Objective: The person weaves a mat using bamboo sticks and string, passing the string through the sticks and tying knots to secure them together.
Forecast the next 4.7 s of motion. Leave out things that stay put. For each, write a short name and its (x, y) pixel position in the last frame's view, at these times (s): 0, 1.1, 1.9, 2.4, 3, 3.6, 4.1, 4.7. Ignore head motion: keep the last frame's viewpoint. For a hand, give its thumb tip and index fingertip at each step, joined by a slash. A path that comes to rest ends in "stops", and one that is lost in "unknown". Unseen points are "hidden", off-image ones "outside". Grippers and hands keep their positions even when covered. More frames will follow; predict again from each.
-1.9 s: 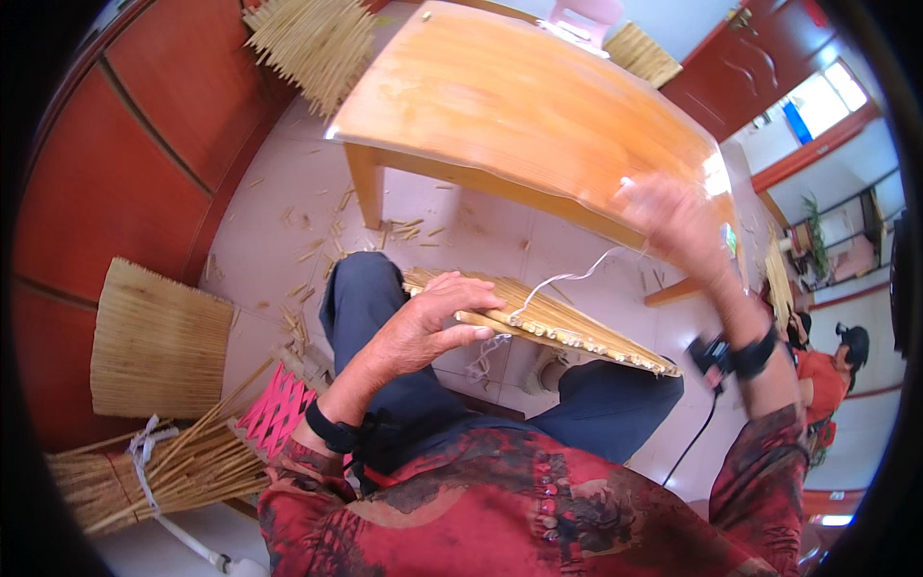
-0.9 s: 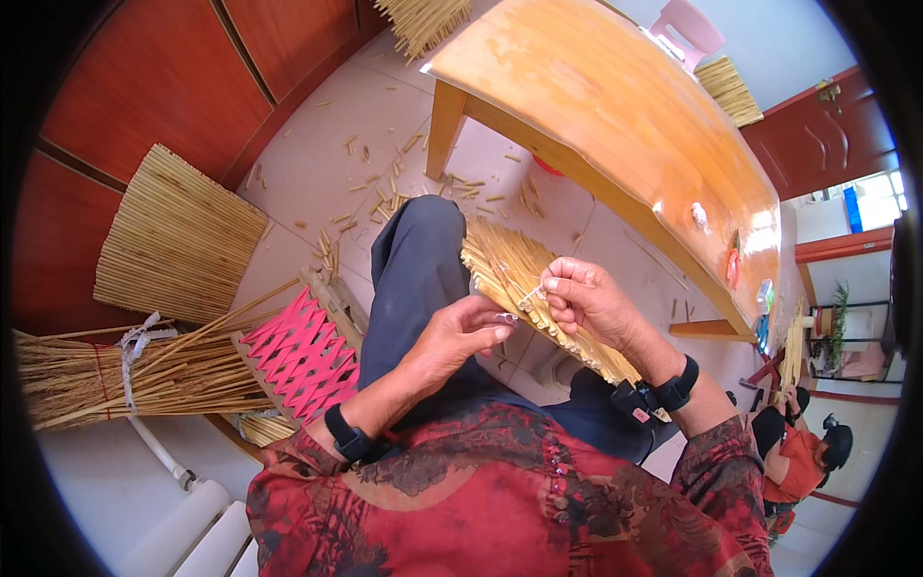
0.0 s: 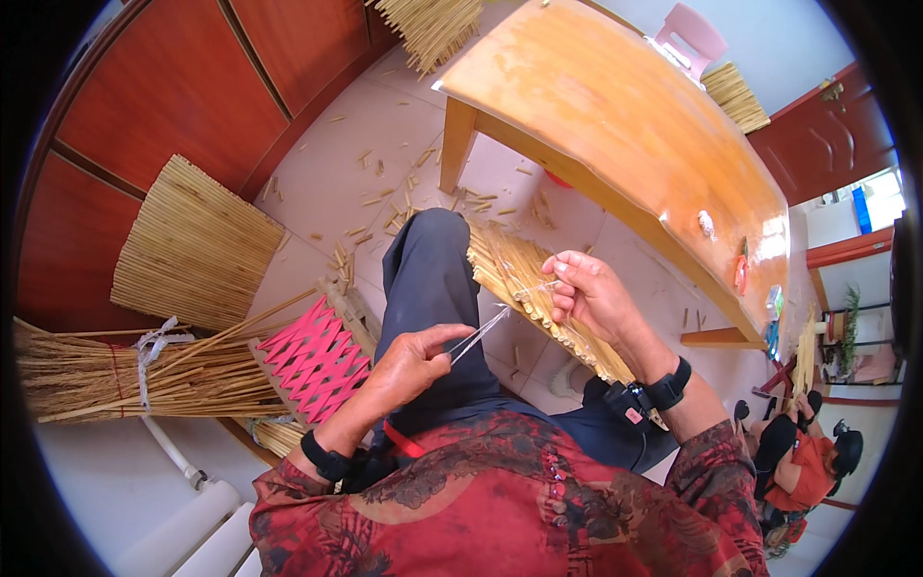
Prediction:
woven bamboo stick mat: (537, 293) (537, 293) (556, 299) (557, 303) (546, 308) (535, 283) stops
white string: (508, 309) (493, 300) (515, 263) (617, 236) (512, 287) (495, 297) (486, 297) (485, 298)
left hand: (450, 363)/(471, 343) (481, 326)/(475, 321) (460, 327)/(459, 326) (460, 326)/(457, 325) (470, 332)/(465, 320) (444, 318)/(482, 303) (445, 326)/(481, 314) (438, 328)/(479, 315)
right hand: (555, 262)/(545, 272) (528, 270)/(518, 278) (542, 214)/(530, 223) (769, 161)/(766, 155) (538, 266)/(530, 261) (503, 296)/(502, 304) (493, 313)/(497, 309) (494, 310)/(495, 301)

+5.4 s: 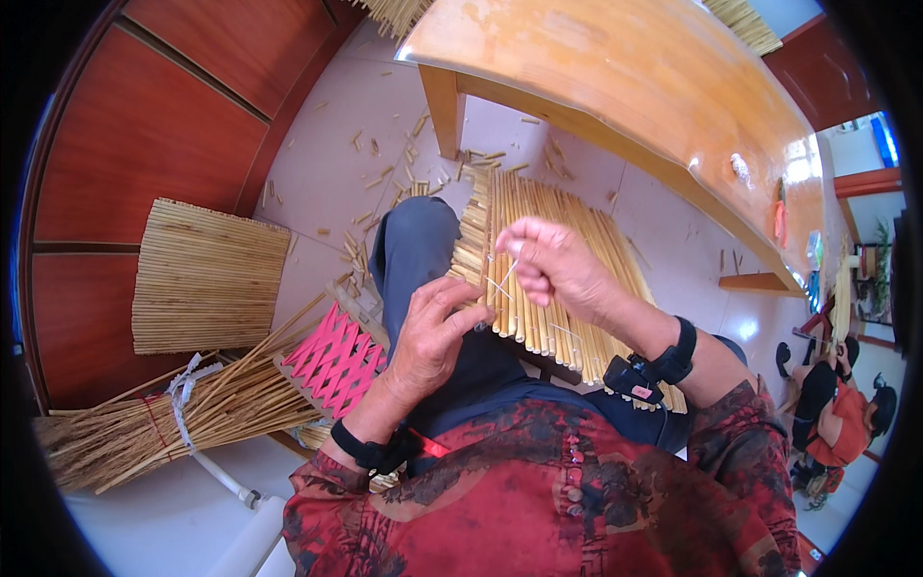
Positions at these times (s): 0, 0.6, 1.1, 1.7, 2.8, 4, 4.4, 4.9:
woven bamboo stick mat: (555, 274) (543, 288) (543, 288) (543, 288) (533, 263) (574, 240) (630, 240) (630, 242)
white string: (505, 277) (514, 268) (527, 271) (526, 268) (513, 278) (542, 252) (626, 203) (617, 209)
left hand: (458, 326)/(486, 310) (476, 330)/(469, 311) (498, 319)/(504, 322) (514, 315)/(513, 311) (500, 309)/(506, 312) (529, 258)/(542, 260) (622, 211)/(615, 199) (609, 207)/(604, 210)
right hand: (508, 245)/(502, 255) (543, 227)/(531, 235) (571, 227)/(558, 230) (561, 218)/(548, 220) (550, 338)/(531, 328) (587, 274)/(586, 250) (651, 241)/(652, 221) (649, 248)/(649, 224)

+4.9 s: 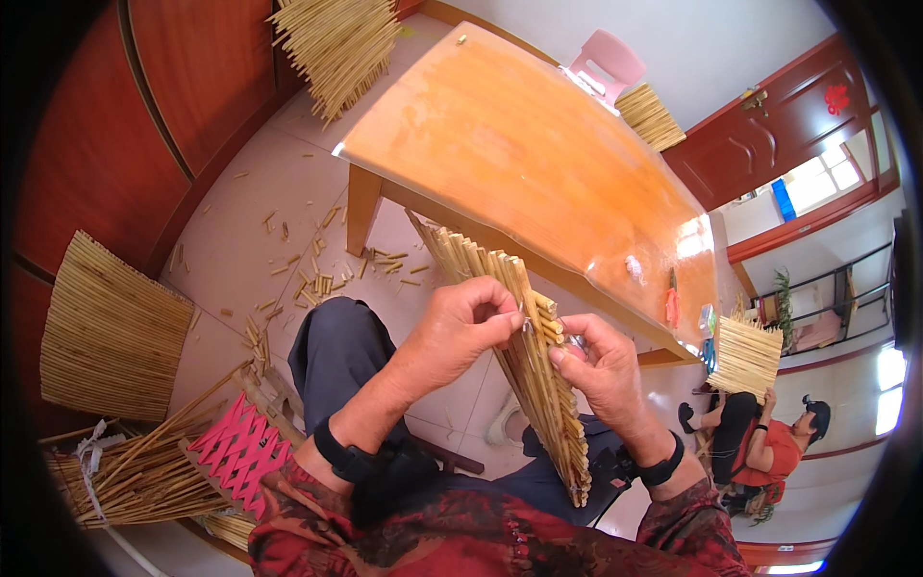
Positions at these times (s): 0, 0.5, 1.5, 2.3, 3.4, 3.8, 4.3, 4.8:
woven bamboo stick mat: (534, 346) (530, 347) (526, 350) (515, 352) (490, 362) (533, 352) (530, 343) (529, 344)
white string: (525, 320) (529, 313) (522, 315) (502, 320) (515, 281) (571, 280) (586, 298) (600, 298)
left hand: (518, 318)/(512, 321) (513, 308)/(513, 310) (505, 323)/(503, 318) (479, 317)/(481, 318) (438, 249)/(461, 233) (539, 232)/(543, 253) (554, 237)/(547, 276) (506, 296)/(507, 284)
right hand: (553, 352)/(552, 330) (559, 346)/(556, 321) (550, 349)/(548, 323) (538, 356)/(537, 327) (581, 247)/(572, 269) (625, 225)/(616, 241) (634, 219)/(630, 239) (646, 232)/(636, 246)

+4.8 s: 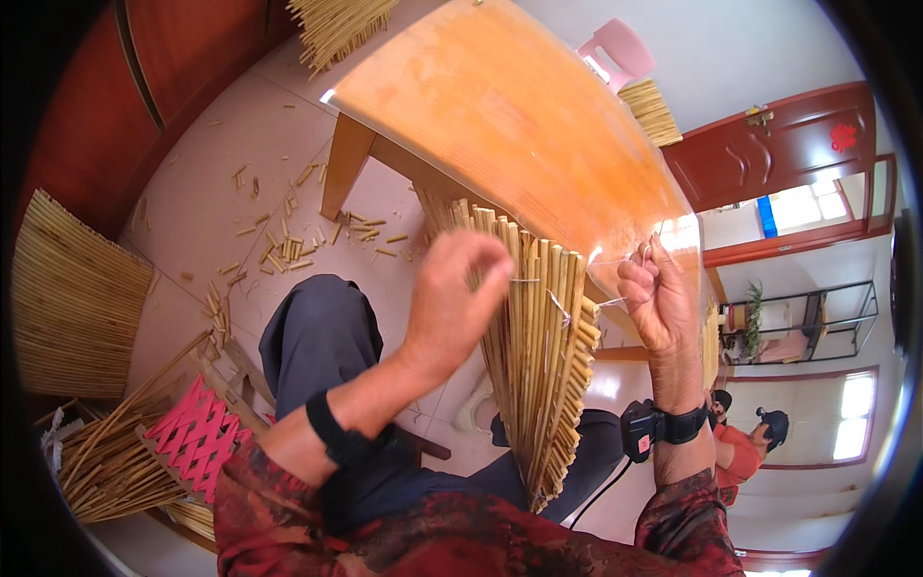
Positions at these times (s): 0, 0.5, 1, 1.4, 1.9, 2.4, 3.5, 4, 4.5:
woven bamboo stick mat: (534, 346) (528, 348) (529, 354) (522, 351) (437, 331) (401, 323) (381, 397) (321, 425) (155, 346)
white string: (606, 301) (583, 280) (549, 319) (536, 313) (434, 337) (448, 341) (499, 396) (485, 428) (471, 474)
left hand: (513, 290)/(515, 277) (532, 319)/(533, 295) (530, 327)/(522, 323) (493, 299)/(495, 295) (408, 305)/(389, 286) (335, 273)/(338, 259) (264, 319)/(283, 283) (77, 364)/(101, 318) unknown
right hand: (662, 240)/(651, 253) (655, 271)/(634, 264) (564, 359)/(581, 327) (584, 348)/(573, 328) (495, 376)/(478, 372) (529, 368)/(513, 364) (615, 372)/(607, 368) (554, 403)/(537, 392) (546, 421)/(527, 403)

